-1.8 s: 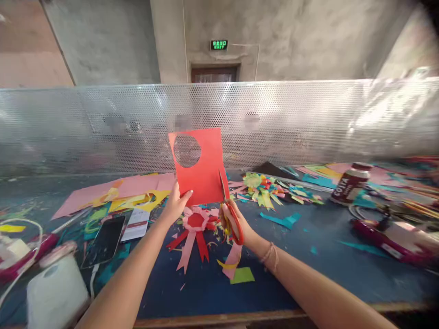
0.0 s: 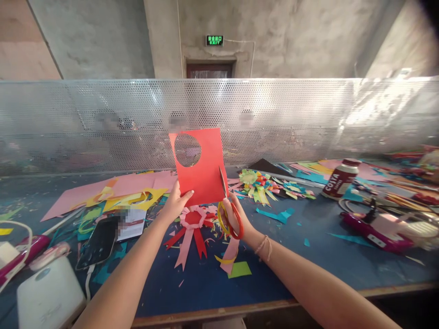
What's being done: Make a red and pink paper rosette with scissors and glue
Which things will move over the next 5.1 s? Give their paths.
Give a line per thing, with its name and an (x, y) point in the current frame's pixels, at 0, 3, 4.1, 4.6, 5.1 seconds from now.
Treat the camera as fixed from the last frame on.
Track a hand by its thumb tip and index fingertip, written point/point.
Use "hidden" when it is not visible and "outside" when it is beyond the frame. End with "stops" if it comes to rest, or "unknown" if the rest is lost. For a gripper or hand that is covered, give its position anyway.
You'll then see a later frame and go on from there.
red paper sheet with round hole: (201, 169) (211, 186) (215, 194) (207, 190) (185, 168)
red and yellow scissors: (228, 207) hidden hidden (240, 193) (230, 194)
left hand: (193, 190)/(187, 173) (201, 203)/(201, 183) (204, 211)/(206, 189) (199, 206)/(199, 186) (188, 192)/(180, 175)

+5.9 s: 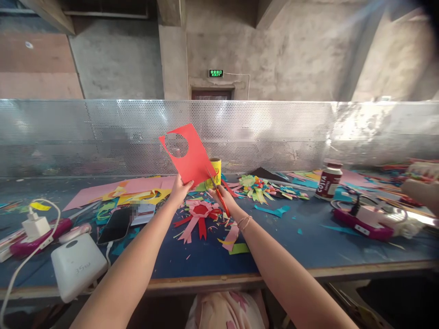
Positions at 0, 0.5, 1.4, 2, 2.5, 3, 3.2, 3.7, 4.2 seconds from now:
red paper sheet with round hole: (190, 158) (189, 156) (190, 156) (193, 158) (195, 161) (193, 160) (195, 160) (199, 155) (179, 154)
left hand: (195, 180)/(187, 168) (195, 180)/(188, 172) (195, 180)/(188, 171) (198, 181)/(191, 171) (198, 183)/(192, 174) (199, 183)/(193, 171) (197, 183)/(192, 173) (192, 182)/(190, 175) (180, 177)/(175, 170)

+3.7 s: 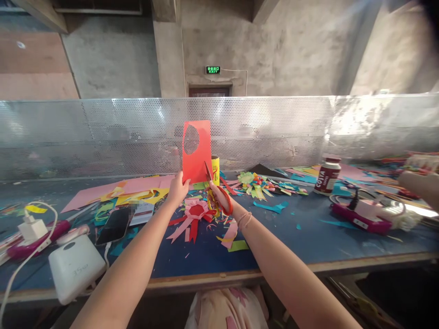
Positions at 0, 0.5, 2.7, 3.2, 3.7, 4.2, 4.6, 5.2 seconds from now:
red paper sheet with round hole: (197, 154) (176, 152) (196, 162) (196, 161) (195, 161) (196, 162) (197, 159) (190, 157)
left hand: (190, 180)/(187, 174) (178, 175)/(173, 169) (198, 180)/(192, 168) (197, 180)/(192, 169) (197, 182)/(193, 170) (198, 184)/(195, 172) (189, 181)/(187, 176) (186, 176)/(183, 169)

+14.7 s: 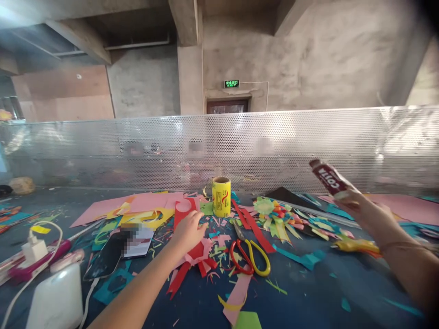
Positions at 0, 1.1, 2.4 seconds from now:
red paper sheet with round hole: (185, 214) (178, 220) (178, 220)
maroon Costa coffee bottle: (336, 184) (206, 237) outside
maroon bottle cap: (316, 165) (218, 222) hidden
left hand: (206, 222)/(206, 215) (216, 258)/(218, 230) unknown
right hand: (348, 187)/(341, 209) (224, 208)/(224, 214) outside/(285, 261)

